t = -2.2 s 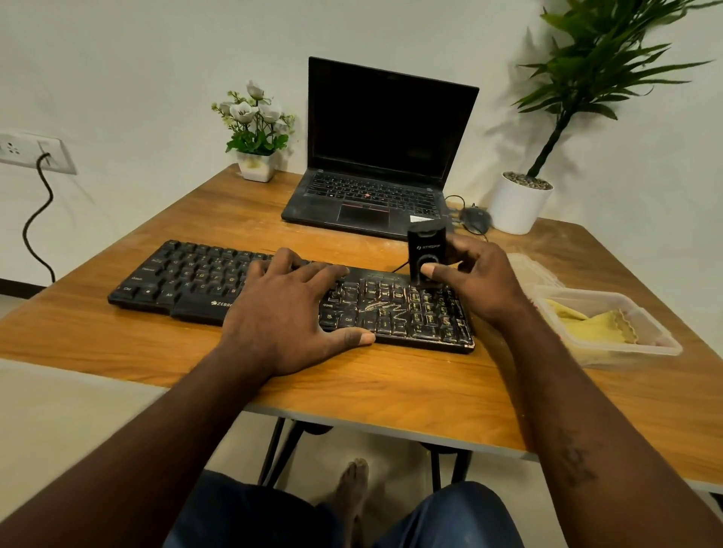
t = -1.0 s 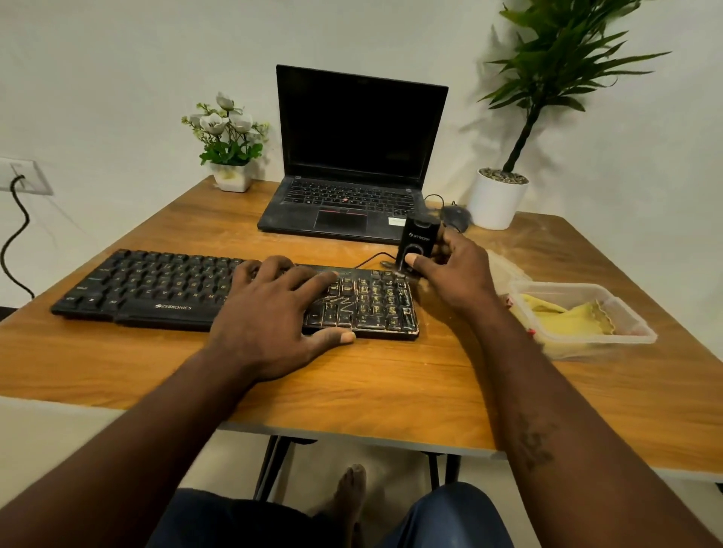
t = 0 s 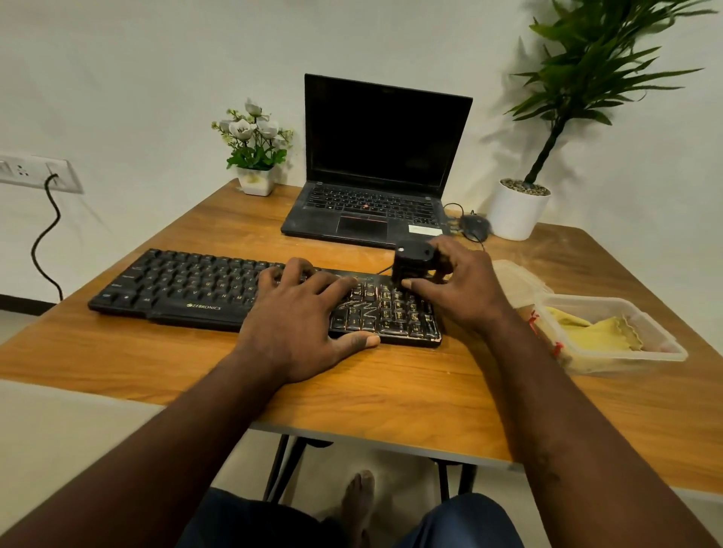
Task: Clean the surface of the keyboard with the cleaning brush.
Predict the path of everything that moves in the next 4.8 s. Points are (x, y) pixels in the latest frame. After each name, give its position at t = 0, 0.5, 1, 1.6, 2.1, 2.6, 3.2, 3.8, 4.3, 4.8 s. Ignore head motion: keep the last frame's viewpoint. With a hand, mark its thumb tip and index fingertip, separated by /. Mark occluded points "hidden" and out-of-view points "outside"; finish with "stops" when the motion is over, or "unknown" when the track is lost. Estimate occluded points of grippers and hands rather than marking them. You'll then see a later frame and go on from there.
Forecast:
black cleaning brush: (415, 264) (446, 246) (427, 248) (389, 239) (405, 244) (456, 269) (466, 279) (452, 263) (457, 301) (456, 279)
right hand: (410, 284)/(414, 253) (445, 247)/(471, 220) (429, 256)/(448, 198) (389, 250)/(397, 186) (409, 256)/(417, 198) (444, 279)/(473, 233) (456, 278)/(488, 248) (443, 281)/(469, 236) (450, 308)/(463, 262) (447, 293)/(466, 245)

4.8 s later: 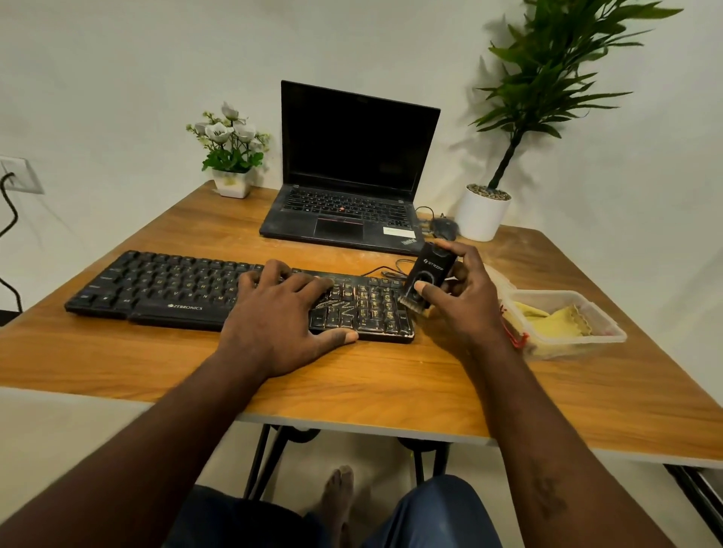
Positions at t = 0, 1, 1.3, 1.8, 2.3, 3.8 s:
black cleaning brush: (427, 277) (426, 300) (430, 310) (442, 307) (439, 295) (387, 253)
left hand: (357, 328)/(331, 279) (356, 328)/(330, 279) (356, 327)/(330, 278) (354, 327)/(329, 278) (354, 327)/(329, 279) (356, 325)/(326, 261)
right hand: (419, 290)/(436, 246) (413, 315)/(435, 276) (414, 328)/(437, 302) (422, 324)/(446, 302) (424, 307)/(448, 287) (379, 266)/(395, 244)

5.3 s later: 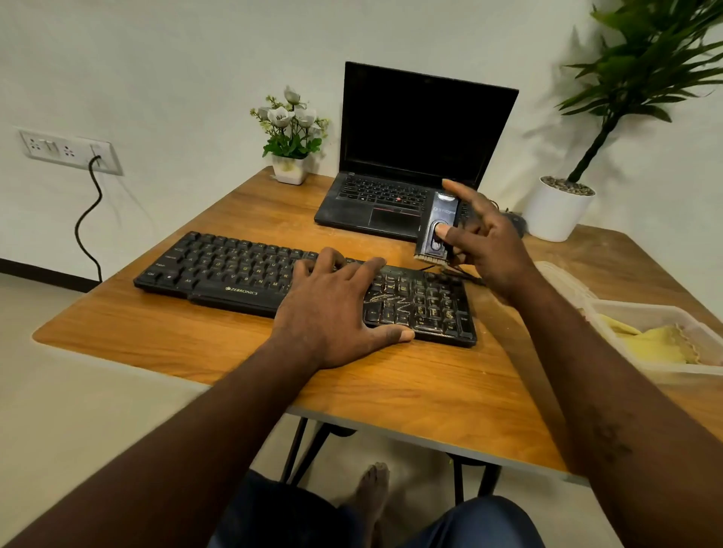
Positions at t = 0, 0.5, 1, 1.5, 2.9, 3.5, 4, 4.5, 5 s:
black cleaning brush: (438, 227) (424, 240) (418, 246) (415, 266) (423, 276) (483, 323) (497, 333) (501, 328) (460, 270)
right hand: (441, 227)/(452, 177) (420, 251)/(433, 186) (417, 260)/(421, 196) (418, 278)/(412, 222) (419, 300)/(415, 259) (471, 346)/(489, 319) (481, 359)/(503, 334) (481, 351)/(505, 325) (447, 299)/(462, 265)

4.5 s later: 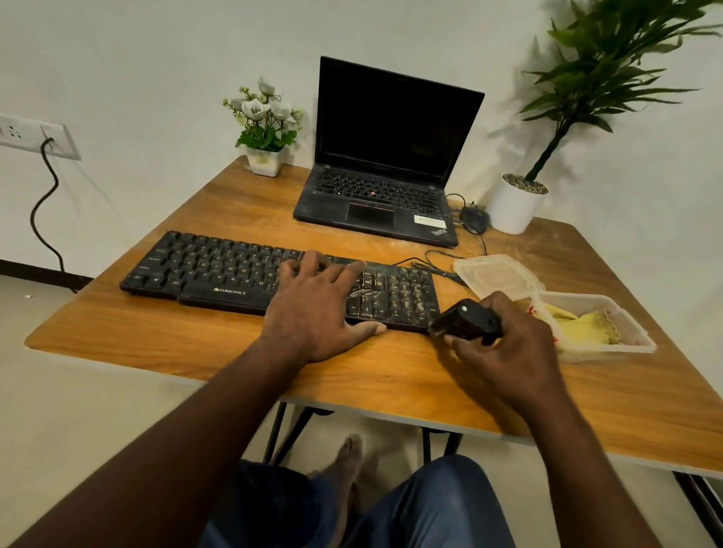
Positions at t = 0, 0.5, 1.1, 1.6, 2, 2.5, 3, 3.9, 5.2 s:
black cleaning brush: (463, 322) (430, 271) (439, 255) (400, 260) (411, 250) (404, 260) (407, 271) (418, 273) (443, 289)
right hand: (447, 341)/(467, 320) (419, 296)/(432, 267) (425, 275)/(437, 243) (395, 279)/(403, 249) (402, 271)/(409, 239) (398, 280)/(404, 252) (399, 293)/(406, 265) (413, 299)/(415, 267) (438, 315)/(442, 289)

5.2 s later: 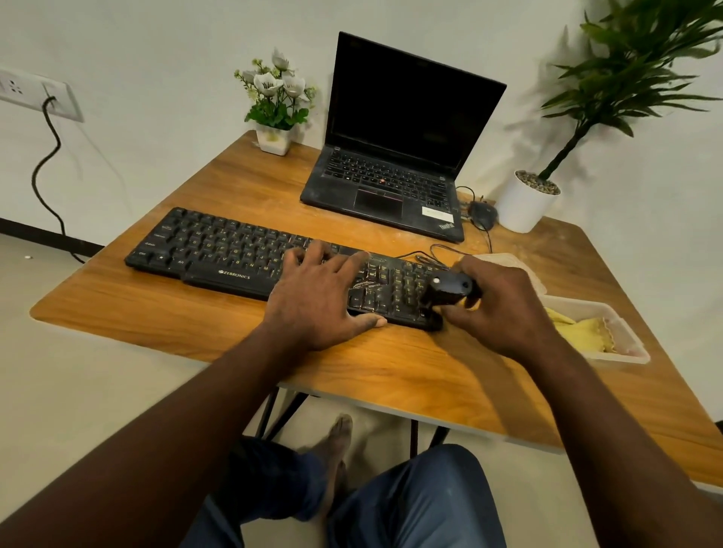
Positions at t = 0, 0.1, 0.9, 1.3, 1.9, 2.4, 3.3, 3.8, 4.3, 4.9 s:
black cleaning brush: (447, 288) (412, 298) (446, 270) (441, 285) (457, 302) (430, 258) (428, 266) (416, 246) (411, 254) (421, 279)
right hand: (440, 314)/(447, 289) (410, 319)/(415, 293) (442, 289)/(446, 260) (434, 312)/(438, 282) (446, 332)/(455, 305) (422, 281)/(428, 253) (424, 289)/(424, 264) (412, 269)/(414, 242) (410, 274)/(411, 249) (421, 307)/(420, 281)

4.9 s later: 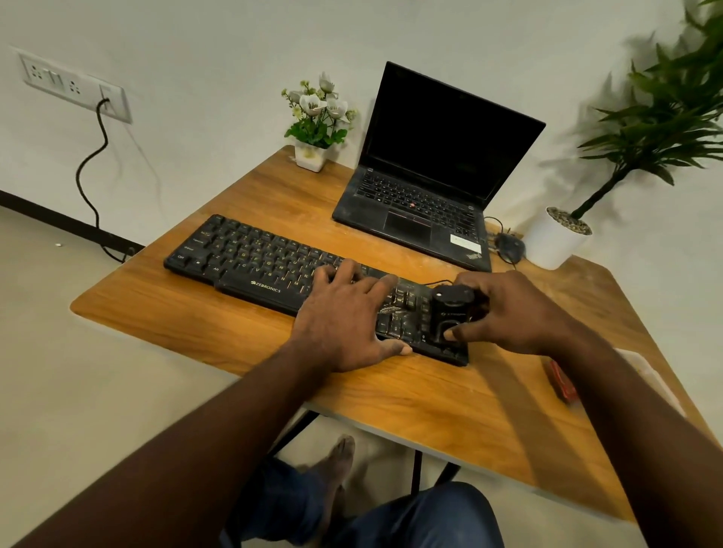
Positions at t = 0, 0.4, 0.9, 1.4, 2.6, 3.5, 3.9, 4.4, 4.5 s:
black cleaning brush: (453, 311) (436, 284) (434, 317) (498, 307) (426, 306) (392, 289) (386, 293) (445, 332) (420, 328)
left hand: (413, 341)/(394, 270) (412, 341)/(395, 270) (411, 341)/(394, 271) (412, 341)/(396, 271) (411, 342)/(394, 266) (365, 337)/(347, 254) (365, 332)/(342, 256) (368, 332)/(342, 258) (369, 327)/(345, 259)
right hand: (451, 339)/(452, 313) (428, 305)/(432, 280) (428, 342)/(433, 313) (486, 329)/(496, 301) (417, 330)/(426, 304) (386, 307)/(390, 275) (379, 312)/(385, 282) (432, 353)/(440, 310) (411, 348)/(417, 313)

